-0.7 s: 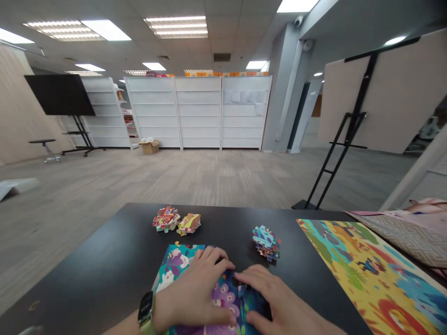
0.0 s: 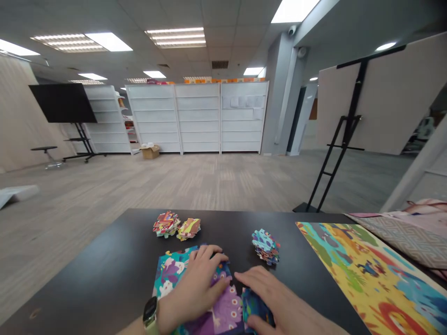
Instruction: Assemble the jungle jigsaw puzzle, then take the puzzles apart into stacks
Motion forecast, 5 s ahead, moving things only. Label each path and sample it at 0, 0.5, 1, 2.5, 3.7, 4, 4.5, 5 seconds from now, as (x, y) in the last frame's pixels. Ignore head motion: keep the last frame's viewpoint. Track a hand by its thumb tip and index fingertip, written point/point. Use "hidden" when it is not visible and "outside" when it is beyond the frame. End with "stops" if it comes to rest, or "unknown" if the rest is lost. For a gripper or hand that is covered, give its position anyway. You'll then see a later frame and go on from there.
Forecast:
teal and purple rabbit puzzle: (201, 294) (199, 299) (199, 298) (201, 302) (206, 304) (203, 305) (200, 296) (204, 294)
dark blue puzzle section: (256, 309) (257, 314) (259, 310) (255, 277) (266, 272) (266, 272) (266, 272) hidden
left hand: (225, 280)/(230, 262) (214, 267)/(220, 255) (226, 312)/(229, 264) (215, 292)/(228, 274) outside/(232, 291) (233, 317)/(229, 303) (237, 295)/(232, 300) (231, 328)/(234, 316)
right hand: (257, 323)/(235, 280) outside/(238, 306) outside/(242, 303) (258, 313)/(242, 298) (252, 273)/(254, 278) (249, 278)/(252, 283) (250, 301)/(252, 299) (254, 278)/(249, 270)

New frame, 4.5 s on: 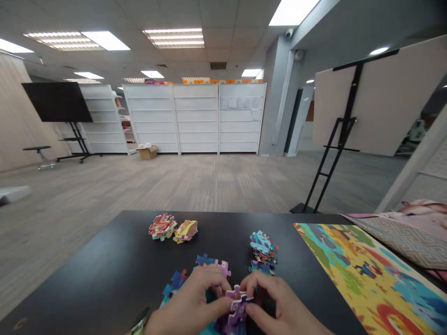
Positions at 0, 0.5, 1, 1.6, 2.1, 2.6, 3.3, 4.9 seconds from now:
teal and purple rabbit puzzle: (197, 302) (201, 300) (201, 305) (197, 307) (195, 306) (199, 313) (221, 317) (194, 314)
left hand: (235, 300)/(230, 305) (229, 334)/(231, 322) (222, 299)/(232, 270) (227, 306)/(241, 297) (195, 289)/(214, 255) (211, 280)/(217, 280) outside/(239, 261) (210, 279)/(226, 263)
right hand: (249, 306)/(250, 305) (253, 283)/(247, 274) (264, 267)/(257, 269) (246, 313)/(236, 298) (268, 271)/(261, 270) (259, 280)/(257, 281) (256, 282)/(244, 281) unknown

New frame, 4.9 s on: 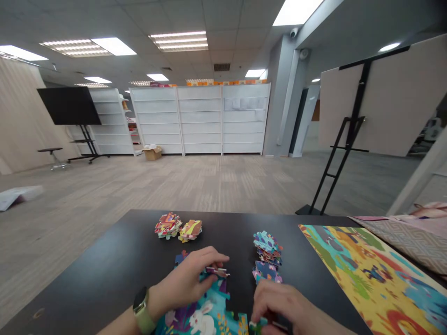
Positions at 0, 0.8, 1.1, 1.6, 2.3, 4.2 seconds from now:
teal and purple rabbit puzzle: (199, 311) (223, 308) (231, 305) (222, 307) (230, 303) (210, 299)
left hand: (214, 278)/(229, 263) (230, 319)/(243, 273) (227, 307)/(242, 272) (220, 299)/(234, 273) (235, 323)/(243, 274) (214, 316)/(232, 262)

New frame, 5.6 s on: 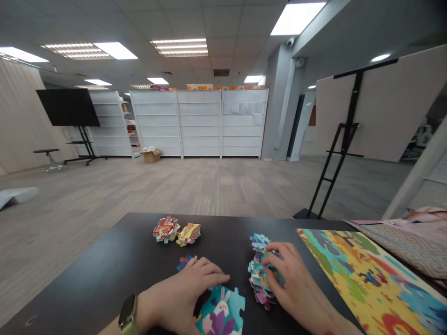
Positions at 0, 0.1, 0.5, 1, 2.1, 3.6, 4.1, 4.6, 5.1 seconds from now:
teal and purple rabbit puzzle: (219, 312) (218, 312) (223, 312) (226, 312) (236, 315) (227, 304) hidden hidden hidden
teal and purple stack of puzzle pieces: (261, 280) (264, 272) (264, 272) (264, 272) (264, 272) (264, 272) (264, 272) (264, 272) (287, 284)
small bunch of teal puzzle pieces: hidden hidden hidden hidden hidden (226, 298) (185, 258) (187, 279) (260, 261)
left hand: outside/(236, 283) outside/(235, 282) outside/(245, 289) outside/(239, 284) outside/(252, 305) (232, 299)/(227, 286) (182, 259)/(195, 249) (175, 294)/(200, 267) (264, 274)/(272, 259)
right hand: (270, 268)/(262, 270) (265, 281)/(257, 283) (243, 303)/(234, 295) (242, 312)/(241, 308) (249, 317)/(245, 328) (241, 326)/(240, 323) unknown

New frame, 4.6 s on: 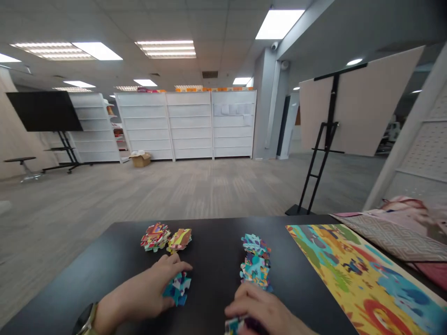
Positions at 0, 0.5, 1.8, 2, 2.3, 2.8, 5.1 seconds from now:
yellow jungle puzzle: (358, 277) (358, 277) (358, 277) (358, 277) (358, 277) (358, 277) (284, 311)
light blue stack of puzzle pieces: (255, 246) (255, 246) (262, 243) (263, 248) (267, 246) (238, 240) (239, 243)
teal and purple stack of puzzle pieces: (255, 272) (264, 279) (261, 285) (259, 287) (246, 273) (223, 244) (219, 244)
small bunch of teal puzzle pieces: (177, 288) (250, 262) hidden hidden hidden hidden hidden
left hand: (165, 305)/(192, 273) (254, 275)/(261, 259) (257, 311)/(277, 293) (268, 322)/(275, 287) (251, 292)/(258, 267) (228, 258)/(230, 230) outside
right hand: (242, 308)/(230, 296) (263, 258)/(253, 246) (252, 247)/(253, 249) (251, 247)/(252, 251) (257, 242)/(261, 229) (235, 234)/(236, 224) outside/(261, 312)

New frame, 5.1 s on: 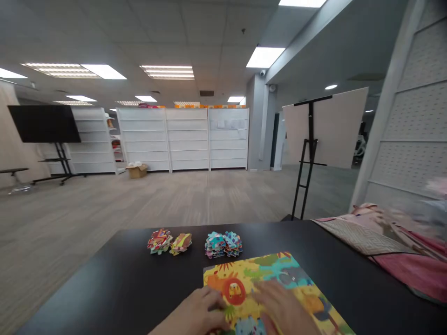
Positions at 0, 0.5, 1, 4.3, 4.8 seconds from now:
yellow jungle puzzle: (269, 298) (244, 296) (233, 297) (215, 289) (215, 289)
left hand: outside (211, 284)/(216, 273) (218, 303)/(227, 286) unknown
right hand: (260, 309)/(248, 293) (266, 253)/(268, 265) (269, 287)/(266, 271) unknown

